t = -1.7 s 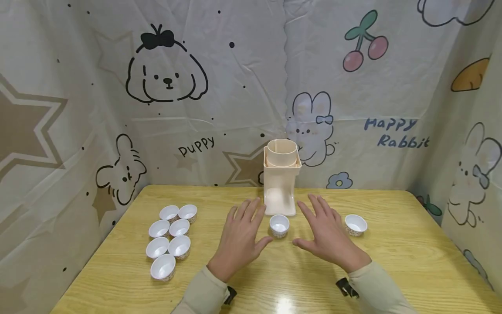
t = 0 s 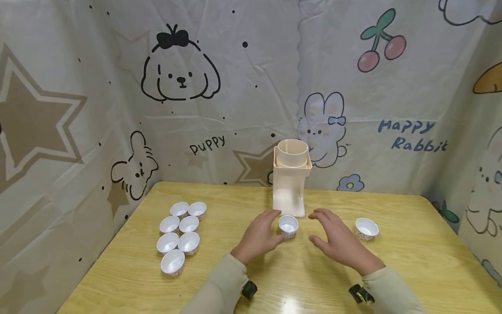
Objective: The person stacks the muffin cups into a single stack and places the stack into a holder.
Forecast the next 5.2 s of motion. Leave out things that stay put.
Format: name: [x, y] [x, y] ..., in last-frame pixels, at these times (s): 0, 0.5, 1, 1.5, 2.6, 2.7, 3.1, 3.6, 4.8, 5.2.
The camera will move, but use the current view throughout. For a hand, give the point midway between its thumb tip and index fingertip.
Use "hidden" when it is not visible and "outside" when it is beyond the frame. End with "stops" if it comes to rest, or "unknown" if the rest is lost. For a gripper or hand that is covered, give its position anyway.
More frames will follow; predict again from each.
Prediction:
right hand: [307, 224] [313, 226] [324, 224] [336, 221] [363, 216] [363, 217] [361, 220] [360, 223] [360, 223] [354, 220]

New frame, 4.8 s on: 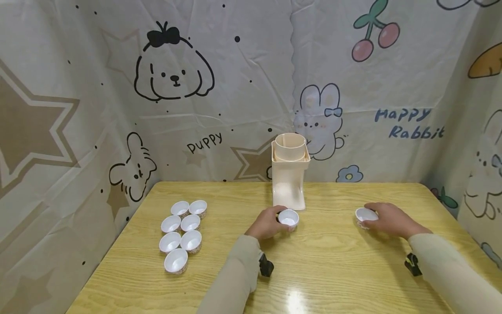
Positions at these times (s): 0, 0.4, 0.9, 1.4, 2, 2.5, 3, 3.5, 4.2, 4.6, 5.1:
white muffin cup: [366, 217] [361, 214] [349, 210] [334, 207] [317, 206] [302, 201] [293, 204] [289, 209] [290, 211] stops
right hand: [359, 214] [354, 212] [340, 208] [327, 206] [311, 204] [298, 200] [289, 205] [286, 209] [287, 209] [289, 207] [292, 207]

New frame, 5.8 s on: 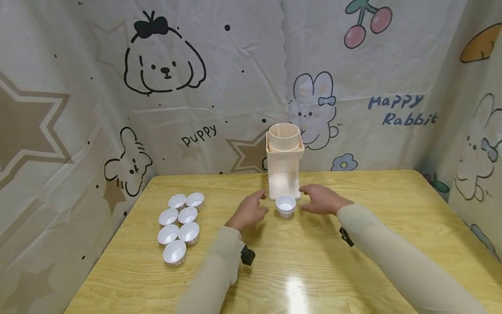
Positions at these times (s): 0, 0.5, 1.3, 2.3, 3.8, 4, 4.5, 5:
left hand: [267, 197] [257, 195] [235, 200] [211, 200] [181, 228] [182, 237] [184, 246] [184, 248]
right hand: [298, 197] [293, 199] [282, 201] stops

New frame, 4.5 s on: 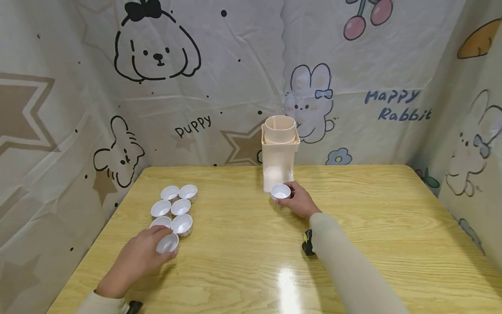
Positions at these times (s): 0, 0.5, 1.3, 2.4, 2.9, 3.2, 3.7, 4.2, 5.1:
white muffin cup: [167, 244] [168, 246] [173, 248] [218, 206] [239, 192] [251, 187] [267, 178] [280, 181] [283, 188]
left hand: [177, 239] [177, 242] [182, 243] [224, 203] [245, 189] [255, 186] [270, 176] [282, 179] [284, 185]

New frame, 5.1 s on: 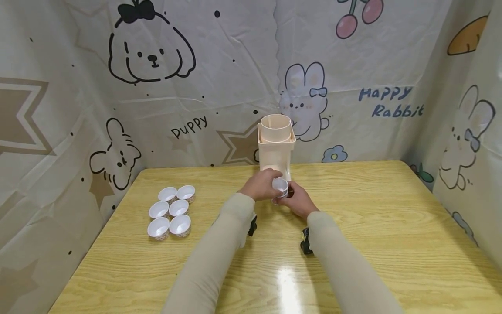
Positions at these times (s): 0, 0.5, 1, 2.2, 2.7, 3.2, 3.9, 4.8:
white muffin cup: [186, 193] [186, 193] [186, 193] [186, 193] [186, 193] [189, 190] [203, 179] [226, 176]
left hand: [281, 184] [278, 181] [267, 180] [192, 178] [193, 186] [194, 188] [207, 178] [230, 174]

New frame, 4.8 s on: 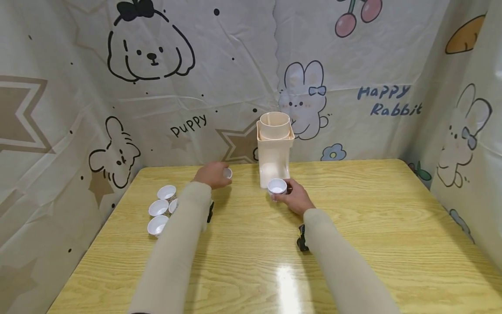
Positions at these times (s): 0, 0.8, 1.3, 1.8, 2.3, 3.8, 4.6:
white muffin cup: [226, 174] [255, 171] [280, 175] [279, 179] [280, 182] [277, 184] [277, 185]
left hand: [230, 172] [259, 169] [281, 177] [280, 180] [281, 180] [222, 170] [184, 173]

